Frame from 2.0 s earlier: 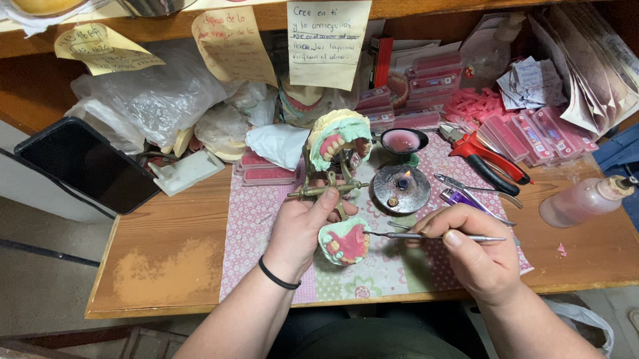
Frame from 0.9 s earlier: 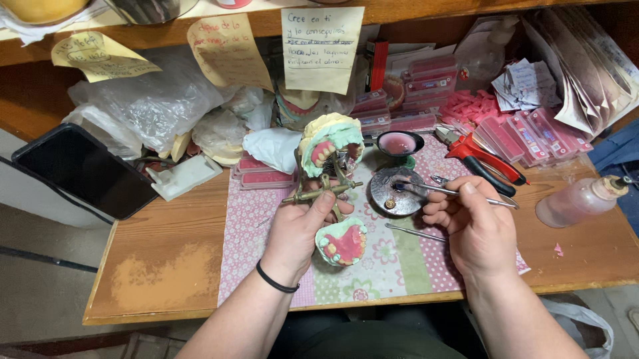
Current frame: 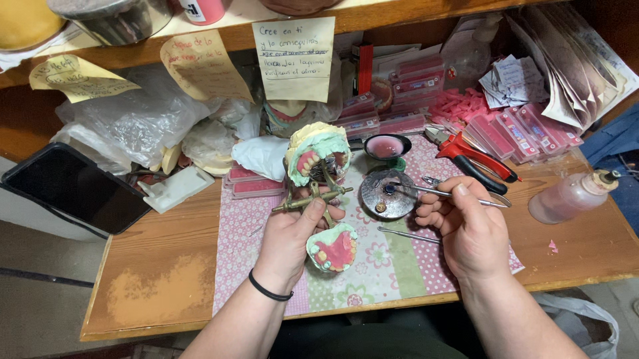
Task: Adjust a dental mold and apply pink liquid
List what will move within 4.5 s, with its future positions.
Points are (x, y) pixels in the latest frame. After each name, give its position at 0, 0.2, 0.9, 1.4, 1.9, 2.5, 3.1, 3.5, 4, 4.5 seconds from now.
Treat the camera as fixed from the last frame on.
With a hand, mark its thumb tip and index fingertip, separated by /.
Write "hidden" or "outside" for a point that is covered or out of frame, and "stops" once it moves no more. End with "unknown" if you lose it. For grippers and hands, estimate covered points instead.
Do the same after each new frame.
metal wax spatula: (446, 194) (446, 195) (446, 196) (439, 236) (417, 252) (408, 254) (410, 250) (411, 246) (412, 257) (459, 194)
left hand: (320, 200)/(325, 192) (320, 201)/(325, 193) (319, 199)/(326, 194) (322, 201)/(331, 197) (321, 201)/(330, 194) (323, 201)/(334, 209) (323, 201)/(335, 205) (323, 201)/(335, 207) (323, 200)/(336, 212) (322, 198)/(330, 197)
right hand: (459, 187)/(442, 187) (459, 188)/(442, 188) (459, 188)/(442, 187) (437, 233)/(413, 234) (423, 256)/(403, 253) (407, 254)/(389, 254) (407, 251)/(390, 247) (415, 247)/(397, 246) (415, 259)/(395, 257) (447, 181)/(440, 184)

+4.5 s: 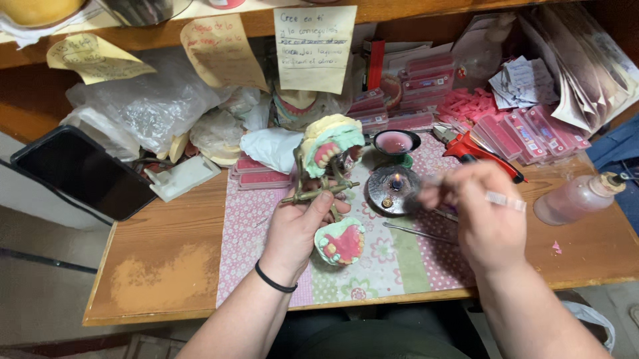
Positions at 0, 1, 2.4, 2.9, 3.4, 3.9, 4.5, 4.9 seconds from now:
metal wax spatula: (469, 192) (456, 162) (408, 234) (408, 246) (417, 256) (425, 258) (423, 255) (400, 257)
left hand: (330, 192)/(338, 192) (322, 191)/(326, 182) (330, 192)/(341, 202) (331, 193)/(341, 202) (331, 193)/(335, 195) (327, 191)/(338, 198) (326, 191)/(335, 185) (329, 191)/(336, 195)
right hand: (458, 179)/(450, 182) (467, 157)/(450, 156) (413, 235)/(398, 234) (406, 250)/(395, 246) (420, 256)/(406, 257) (431, 262)/(412, 258) (432, 263)/(410, 256) (401, 264)/(384, 258)

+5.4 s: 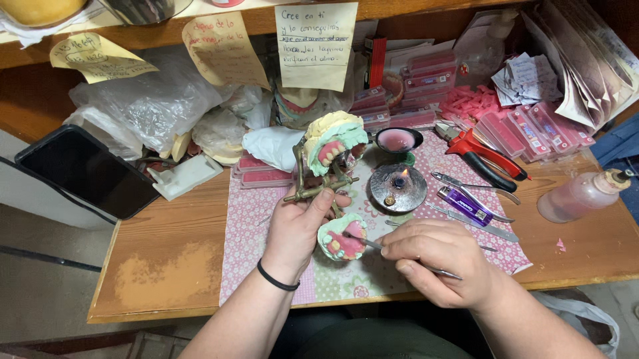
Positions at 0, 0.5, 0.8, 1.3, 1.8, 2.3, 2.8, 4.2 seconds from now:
brass articulator with dental molds: (329, 185) (330, 185) (330, 185) (327, 185) (325, 187) (316, 191) (314, 194) (318, 189)
metal wax spatula: (401, 256) (403, 254) (421, 249) (422, 243) (452, 187) (454, 187) (456, 189) (458, 227)
left hand: (331, 190)/(344, 200) (332, 190)/(344, 200) (330, 191)/(343, 199) (328, 188)/(337, 181) (328, 186)/(341, 190) (334, 195)/(340, 195) stops
right hand: (401, 265)/(387, 257) (402, 267)/(388, 254) (416, 256)/(402, 246) (427, 253)/(408, 241) (459, 182)/(443, 180) (463, 180)/(447, 178) (467, 182)/(450, 181) (463, 227)/(445, 225)

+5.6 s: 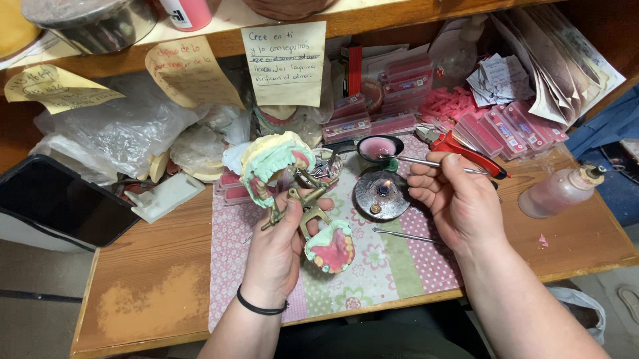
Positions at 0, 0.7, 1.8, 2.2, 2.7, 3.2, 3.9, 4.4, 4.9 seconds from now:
metal wax spatula: (435, 165) (439, 187) (408, 269) (408, 272) (403, 266) (395, 263) (393, 251) (387, 253) (392, 266)
right hand: (448, 158)/(429, 157) (454, 180)/(435, 181) (416, 274)/(400, 267) (416, 278)/(399, 271) (411, 271)/(394, 264) (401, 266)/(382, 261) (397, 257)/(379, 249) (389, 262)/(376, 254) (397, 274)/(378, 266)

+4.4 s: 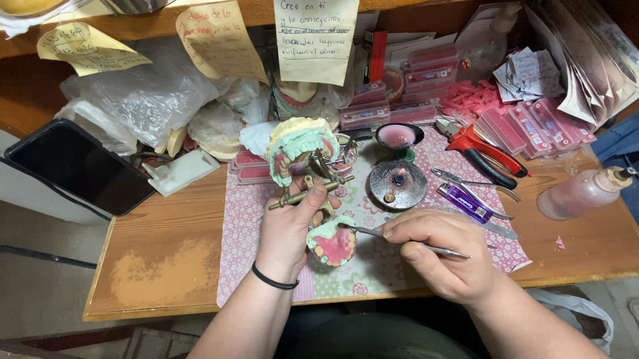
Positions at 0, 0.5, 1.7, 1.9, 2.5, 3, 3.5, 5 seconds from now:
brass articulator with dental molds: (313, 190) (313, 190) (308, 186) (310, 187) (320, 201) (319, 207) (319, 204) (316, 197)
metal wax spatula: (404, 240) (409, 253) (386, 229) (380, 220) (405, 225) (385, 223) (387, 221) (454, 151)
left hand: (323, 183)/(325, 186) (321, 184)/(324, 183) (318, 187)/(315, 179) (316, 185)/(316, 180) (306, 220)/(298, 211) (343, 280)/(316, 203) (368, 265)/(348, 206) (366, 265)/(347, 206)
right hand: (407, 249)/(392, 241) (414, 261)/(394, 253) (342, 282)/(374, 235) (328, 272)/(371, 241) (357, 279)/(399, 242) (351, 275)/(385, 247) (356, 270)/(386, 243) (466, 144)/(454, 146)

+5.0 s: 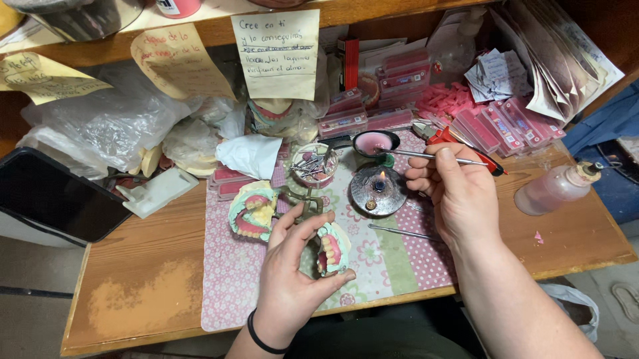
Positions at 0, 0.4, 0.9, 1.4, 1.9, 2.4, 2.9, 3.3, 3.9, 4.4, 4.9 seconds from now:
metal wax spatula: (431, 157) (427, 153) (425, 154) (434, 168) (438, 182) (392, 230) (387, 234) (386, 239) (386, 236) (385, 233) (434, 188)
right hand: (443, 149)/(431, 151) (439, 145)/(425, 148) (442, 145)/(423, 148) (448, 156)/(427, 160) (452, 172)/(436, 176) (414, 215)/(395, 225) (406, 224)/(391, 229) (405, 230)/(389, 233) (407, 227)/(390, 231) (407, 224)/(391, 228) (443, 176)/(429, 182)

